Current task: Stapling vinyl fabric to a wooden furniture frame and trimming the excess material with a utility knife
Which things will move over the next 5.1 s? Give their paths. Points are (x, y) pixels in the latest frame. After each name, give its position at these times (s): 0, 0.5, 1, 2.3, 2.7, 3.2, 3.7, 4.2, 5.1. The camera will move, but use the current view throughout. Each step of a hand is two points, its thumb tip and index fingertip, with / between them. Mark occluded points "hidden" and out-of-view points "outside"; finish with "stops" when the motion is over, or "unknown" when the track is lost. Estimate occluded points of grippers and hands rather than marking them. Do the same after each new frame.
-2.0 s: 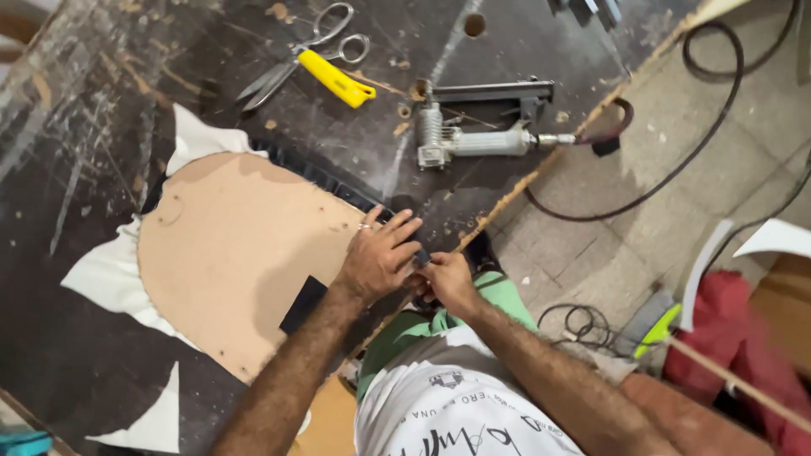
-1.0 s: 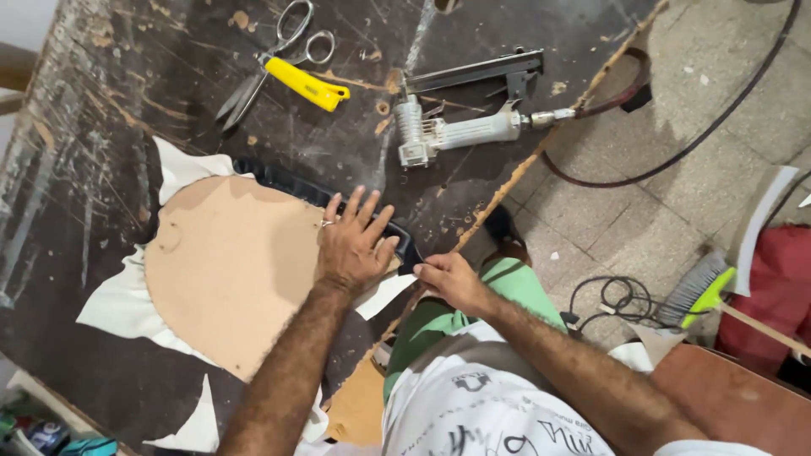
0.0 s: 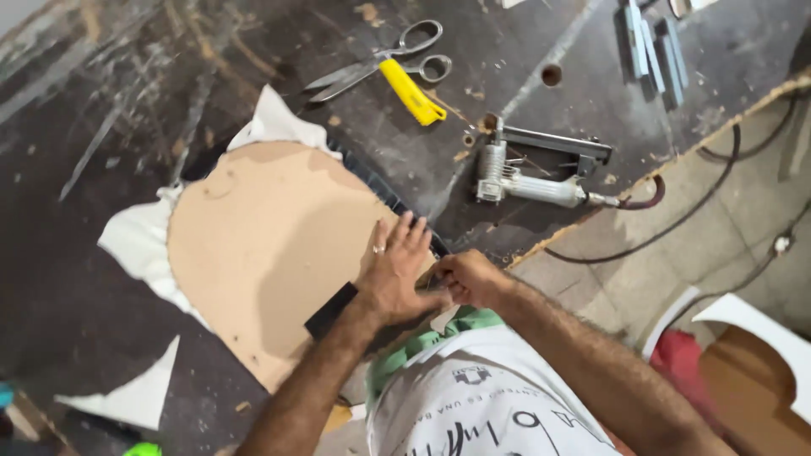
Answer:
wooden seat panel with vinyl cover: (281, 253) (288, 242) (292, 230) (270, 267) (291, 257) (284, 248) (255, 263) (252, 257) (286, 263)
pneumatic staple gun: (539, 175) (539, 175) (539, 175) (478, 313) (467, 308) (473, 313) (468, 323) (424, 333) (540, 187)
left hand: (448, 289)/(430, 228) (433, 279)/(425, 280) (435, 267)/(427, 271) (419, 299)/(403, 280) (412, 295)/(396, 293) (417, 275)/(395, 281) (402, 264)/(406, 229) (408, 261)/(414, 224) (339, 265)/(319, 247)
right hand: (441, 261)/(442, 273) (437, 270)/(437, 279) (464, 252)/(466, 255) (466, 331)/(477, 338) (471, 328)/(477, 322) (470, 331)/(473, 335) (445, 339)/(455, 336) (391, 357)/(408, 352) (510, 229)/(506, 193)

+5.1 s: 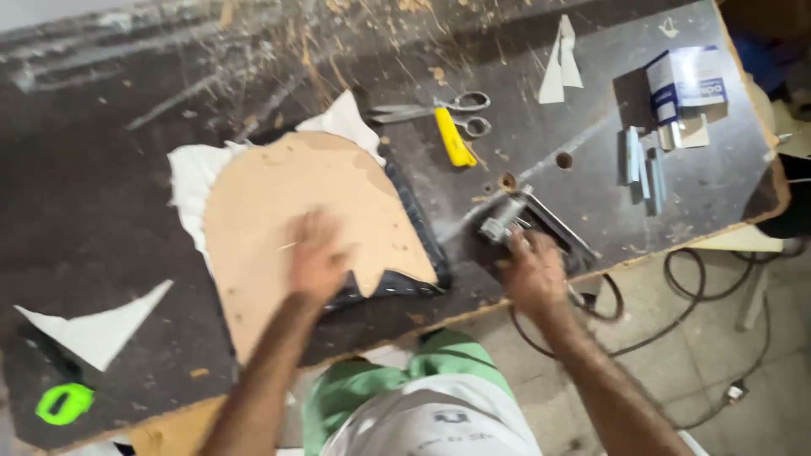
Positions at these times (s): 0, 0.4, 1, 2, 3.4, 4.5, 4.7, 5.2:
pneumatic staple gun: (532, 238) (536, 223) (524, 226) (528, 263) (563, 240) (552, 217) stops
left hand: (346, 252)/(335, 229) (258, 342)/(244, 342) (495, 289)/(491, 279) (477, 241)/(506, 237) (504, 230)/(521, 231) (381, 371)/(383, 365) (359, 331)/(367, 308) (384, 315)/(383, 276)
right hand: (500, 266)/(504, 233) (430, 259)/(448, 235) (550, 229)/(556, 203) (676, 259)/(659, 262) (605, 233)/(591, 197) (390, 372)/(383, 361) (390, 377)/(392, 358) (380, 371)/(384, 370)

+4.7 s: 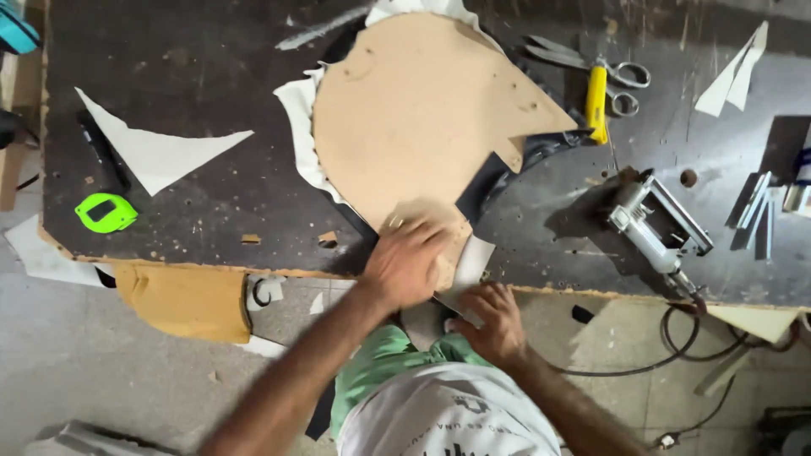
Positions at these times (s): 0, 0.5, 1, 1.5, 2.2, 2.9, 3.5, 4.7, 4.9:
wooden seat panel with vinyl cover: (424, 127) (433, 113) (436, 112) (429, 120) (416, 128) (421, 127) (426, 123) (430, 117) (435, 109)
left hand: (439, 259)/(454, 240) (461, 254)/(482, 215) (463, 261)/(478, 216) (449, 284)/(483, 215) (458, 281)/(481, 218) (457, 281)/(481, 218) (457, 281)/(480, 219) (442, 280)/(477, 216) (434, 287)/(478, 219)
right hand: (447, 315)/(457, 298) (450, 306)/(450, 307) (455, 275)/(457, 281) (459, 283)/(460, 284) (429, 293)/(428, 301) (432, 292)/(428, 301) (429, 289)/(428, 296) (437, 300)/(437, 315) (436, 302)/(436, 321)

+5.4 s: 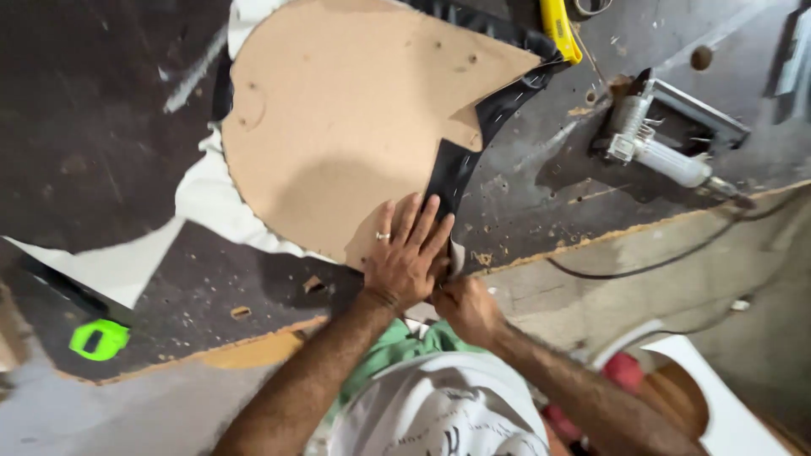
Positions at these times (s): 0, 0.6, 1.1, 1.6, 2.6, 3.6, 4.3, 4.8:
wooden seat panel with vinyl cover: (361, 127) (364, 128) (356, 144) (357, 151) (359, 154) (327, 152) (360, 135) (354, 144)
pneumatic staple gun: (672, 142) (672, 142) (669, 124) (528, 305) (626, 175) hidden (585, 193) (519, 212)
left hand: (439, 262)/(454, 217) (441, 303)/(410, 255) (435, 278)/(417, 242) (428, 281)/(415, 248) (407, 227)/(371, 203) (361, 221)/(344, 234) (432, 236)/(416, 212) (432, 232)/(414, 208)
right hand: (432, 300)/(444, 312) (442, 266)/(450, 278) (656, 176)/(665, 106) (529, 320)/(545, 319) (449, 246)/(465, 247) (398, 297)/(337, 318) (568, 223)/(573, 199) (516, 234)/(525, 219)

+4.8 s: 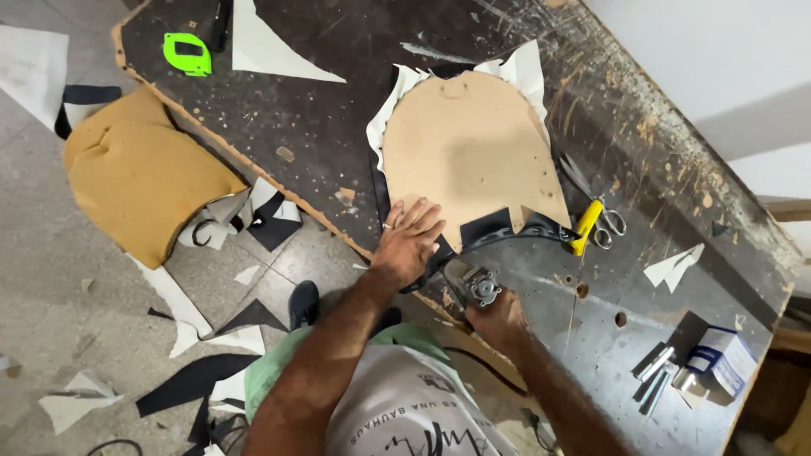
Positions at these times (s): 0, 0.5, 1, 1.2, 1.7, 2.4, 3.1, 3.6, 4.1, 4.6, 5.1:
wooden seat panel with vinyl cover: (466, 158) (469, 154) (475, 157) (483, 157) (509, 169) (545, 185) (561, 193) (560, 190) (539, 171) (503, 162) (478, 167)
pneumatic staple gun: (484, 294) (456, 319) (557, 349) (562, 356) stops
yellow utility knife: (587, 225) (587, 225) (587, 225) (587, 225) (578, 248) (549, 275) (566, 263) (549, 267) (520, 266) (506, 253) (499, 276)
tapered black vinyl offcut: hidden hidden hidden hidden hidden hidden hidden (537, 222) (513, 215) (494, 182) (505, 98)
left hand: (442, 245)/(448, 223) (441, 247)/(448, 223) (444, 247)/(451, 222) (443, 247)/(452, 221) (531, 248)/(542, 225) (576, 239)/(573, 238) (584, 238)/(575, 236) (591, 218)/(577, 216) (572, 176)/(568, 184) (536, 164)/(529, 149) (489, 237)/(505, 216)
right hand: (468, 306)/(479, 304) (437, 324)/(450, 318) (529, 354)/(559, 331) (573, 283)/(573, 281) (566, 256)/(581, 243) (546, 274)/(562, 261) (567, 261)/(579, 248) (543, 271)/(555, 256) (516, 270)/(523, 258) (494, 260)/(508, 248) (493, 275)/(507, 263)

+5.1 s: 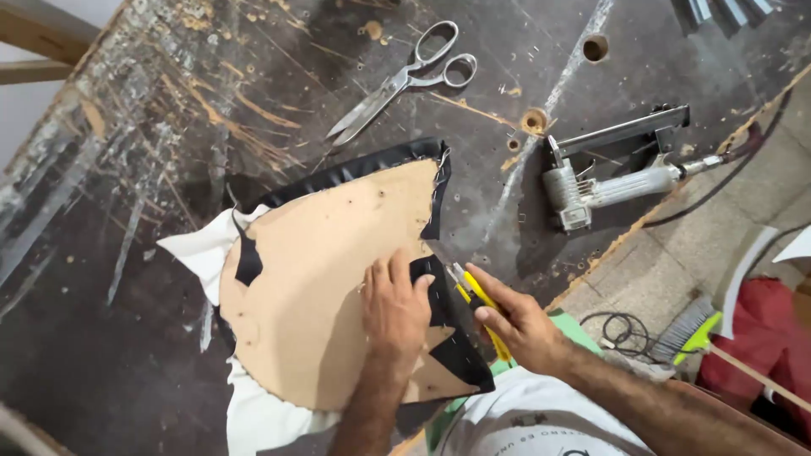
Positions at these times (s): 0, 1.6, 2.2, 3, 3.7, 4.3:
wooden seat panel with vinyl cover: (336, 291) (347, 306) (350, 308) (338, 297) stops
yellow utility knife: (483, 308) (534, 352) (493, 354) (535, 399) (541, 427) (505, 240)
rectangular black vinyl offcut: hidden (302, 430) (302, 430) (302, 430) (302, 430) outside
narrow black vinyl offcut: hidden hidden (469, 360) (444, 362) outside outside
left hand: (429, 278)/(402, 252) (358, 384)/(344, 361) (452, 344)/(453, 357) (409, 352)/(416, 364) outside (456, 453)/(444, 455)
right hand: (481, 310)/(467, 271) (537, 366)/(512, 334) (492, 367)/(466, 334) (537, 409)/(511, 372) (533, 433)/(525, 408) (503, 247)/(510, 240)

